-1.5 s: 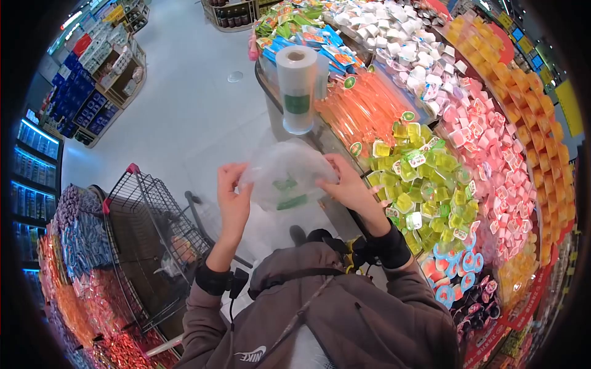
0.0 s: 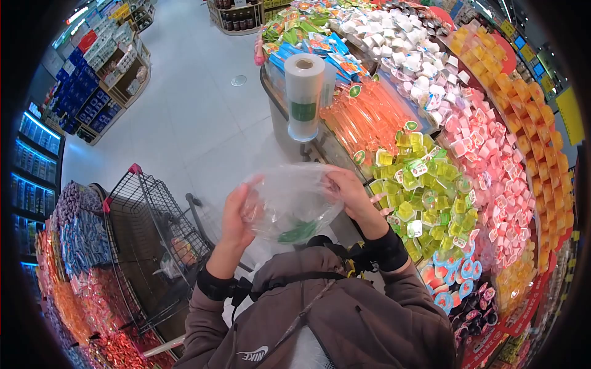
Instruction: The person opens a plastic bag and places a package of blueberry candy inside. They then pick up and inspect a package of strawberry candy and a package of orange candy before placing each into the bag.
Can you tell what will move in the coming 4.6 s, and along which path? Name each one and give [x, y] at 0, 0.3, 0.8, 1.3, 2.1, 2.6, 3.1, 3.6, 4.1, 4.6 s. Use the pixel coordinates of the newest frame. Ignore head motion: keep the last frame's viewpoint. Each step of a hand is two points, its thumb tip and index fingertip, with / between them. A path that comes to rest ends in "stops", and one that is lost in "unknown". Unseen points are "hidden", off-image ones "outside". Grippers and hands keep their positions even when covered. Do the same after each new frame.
clear plastic bag with green print: [292, 203] [294, 201] [301, 193] [302, 195] [276, 197] [265, 193] [248, 193] [254, 201] [256, 213] [243, 232]
left hand: [242, 185]/[260, 177] [236, 187]/[257, 172] [247, 200]/[261, 169] [261, 203]/[257, 204] [261, 189]/[256, 188] [232, 198]/[225, 202] [213, 185]/[207, 194] [221, 202]/[223, 206] [231, 219]/[232, 213] [217, 246]/[225, 241]
right hand: [326, 174]/[326, 183] [334, 170]/[336, 182] [358, 162]/[346, 164] [354, 171]/[364, 174] [300, 199]/[305, 195] [298, 160]/[302, 159] [278, 151]/[280, 148] [286, 179]/[286, 179] [282, 180]/[278, 182] [258, 180]/[254, 184]

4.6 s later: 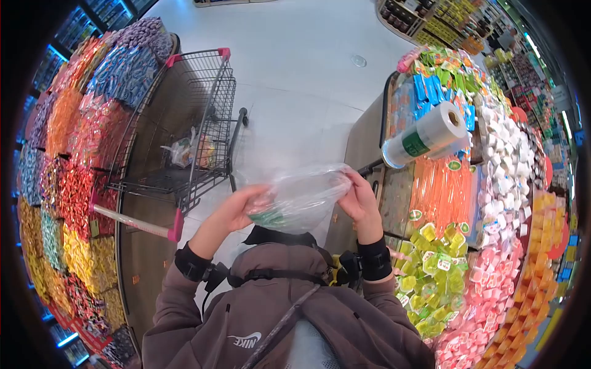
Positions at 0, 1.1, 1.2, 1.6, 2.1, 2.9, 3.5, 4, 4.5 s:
clear plastic bag with green print: [297, 196] [113, 214] [113, 217] [105, 217] [81, 195] [104, 178] [110, 140] [128, 97] [138, 74]
wire shopping cart with pink corners: [180, 137] [180, 137] [180, 137] [180, 137] [180, 135] [180, 125] [189, 95] [201, 68] [203, 48]
left hand: [265, 188]/[274, 190] [103, 226]/[107, 228] [105, 231]/[106, 235] [99, 233]/[107, 247] [78, 215]/[87, 218] [102, 202]/[101, 203] [109, 159]/[108, 161] [125, 116]/[124, 120] [135, 91]/[134, 94]
right hand: [346, 168]/[341, 167] [131, 184]/[125, 192] [129, 186]/[125, 188] [129, 226]/[130, 219] [133, 234]/[131, 220] [139, 221]/[146, 217] [150, 170]/[156, 164] [169, 117]/[176, 112] [185, 83]/[191, 79]

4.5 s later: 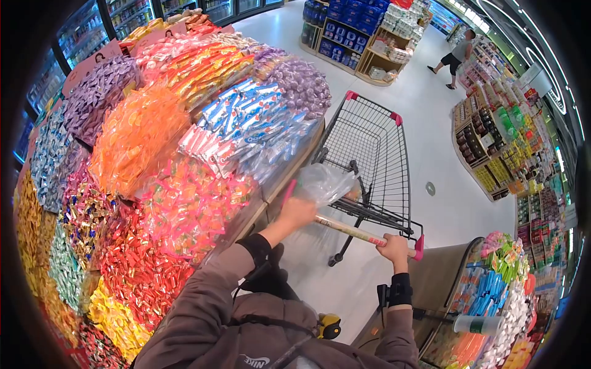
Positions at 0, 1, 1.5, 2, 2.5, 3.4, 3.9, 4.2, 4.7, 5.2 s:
clear plastic bag with green print: [323, 184] [364, 157] [362, 141] [367, 133] [364, 132] [269, 135] [236, 154] [228, 165] [229, 182] [224, 183]
wire shopping cart with pink corners: [367, 166] [370, 124] [370, 117] [369, 109] [366, 110] [357, 114] stops
left hand: [313, 209]/[307, 210] [356, 184]/[355, 182] [357, 164]/[355, 164] [365, 154]/[362, 156] [365, 153]/[362, 153] [253, 147]/[274, 162] [212, 166]/[204, 156] [193, 168]/[202, 166] [209, 182]/[215, 178] [200, 190]/[207, 188]
right hand: [379, 245]/[386, 242] [418, 192]/[420, 188] [416, 172]/[417, 168] [417, 160]/[418, 156] [416, 159]/[417, 155] [300, 132]/[311, 109] [254, 146]/[250, 141] [250, 137]/[249, 148] [244, 160]/[247, 174] [240, 156]/[242, 169]

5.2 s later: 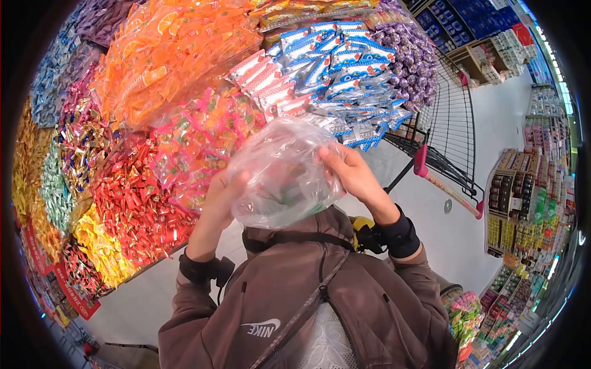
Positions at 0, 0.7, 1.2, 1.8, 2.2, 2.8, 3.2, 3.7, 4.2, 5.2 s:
clear plastic bag with green print: [284, 173] [266, 159] [257, 159] [174, 137] [206, 121] stops
blue and white blueberry QQ candy packet: hidden [360, 109] [357, 101] [403, 133] [396, 143] [400, 152] [379, 141] [359, 119] [356, 106] [357, 108]
left hand: [246, 174]/[255, 165] [228, 160]/[235, 149] [216, 160]/[221, 145] [137, 153]/[142, 136] [172, 137]/[176, 124] [179, 151]/[166, 133] [161, 166]/[138, 151] [221, 182]/[216, 165] [338, 128]/[329, 113] [349, 122]/[338, 111]
right hand: [324, 149]/[317, 162] [366, 123]/[372, 114] [373, 107]/[378, 102] [426, 125]/[423, 126] [420, 134]/[418, 134] [427, 147]/[424, 147] [403, 136]/[402, 131] [375, 116]/[377, 98] [378, 97]/[372, 84] [379, 100]/[366, 95]

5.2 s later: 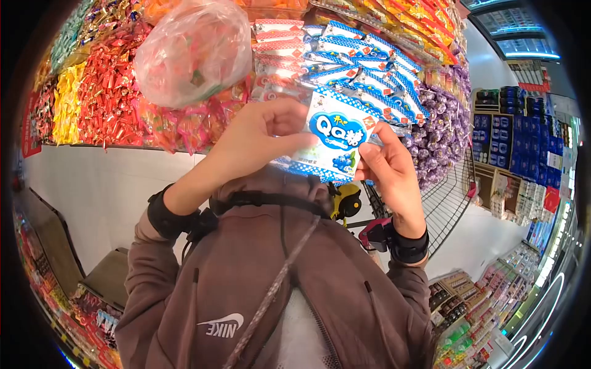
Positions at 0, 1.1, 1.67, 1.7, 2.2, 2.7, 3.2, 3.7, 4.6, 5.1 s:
blue and white blueberry QQ candy packet: [334, 136] [328, 81] [339, 123] [340, 128] [347, 144] [347, 144] [357, 130] [350, 136] [351, 138] [360, 129]
left hand: [311, 142]/[313, 124] [320, 107]/[314, 78] [307, 139]/[315, 133] [307, 144]/[315, 140] [309, 167]/[308, 171] [308, 167]/[306, 172] [313, 130]/[317, 130] [308, 140]/[310, 140] [306, 140]/[306, 142] [305, 138]/[304, 127]
right hand: [365, 144]/[356, 130] [375, 123]/[386, 96] [379, 129]/[377, 119] [381, 130]/[379, 121] [385, 131]/[379, 124] unknown

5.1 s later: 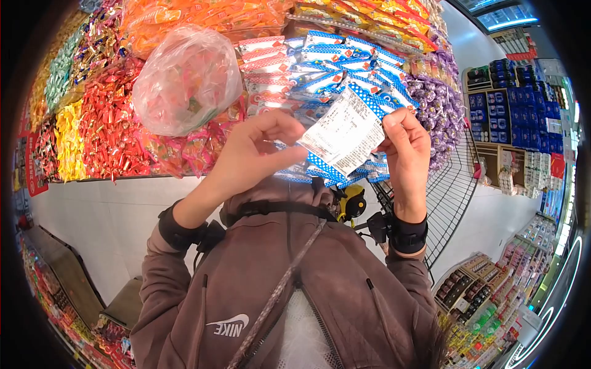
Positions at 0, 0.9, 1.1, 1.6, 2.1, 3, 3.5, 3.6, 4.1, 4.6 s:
clear plastic bag with green print: [187, 80] [187, 80] [187, 80] [187, 80] [187, 80] [178, 79] [185, 92] [186, 95] [182, 102] [182, 102]
blue and white blueberry QQ candy packet: [345, 132] [330, 139] [331, 138] [207, 103] [190, 85] [186, 90] stops
left hand: [300, 147]/[298, 137] [315, 187]/[324, 183] [318, 180]/[333, 181] [203, 113]/[205, 89] [192, 100]/[196, 67] [187, 116]/[192, 100] [191, 121]/[203, 105] [195, 119]/[205, 101] [266, 118]/[278, 93] [265, 116]/[268, 106]
right hand: [390, 117]/[384, 127] [365, 130]/[348, 114] [365, 132]/[348, 117] [354, 132]/[326, 123] [357, 131]/[333, 124] [375, 128]/[355, 128] [383, 130]/[363, 129] [385, 131]/[365, 130] [378, 136]/[360, 134] [368, 141]/[357, 128]

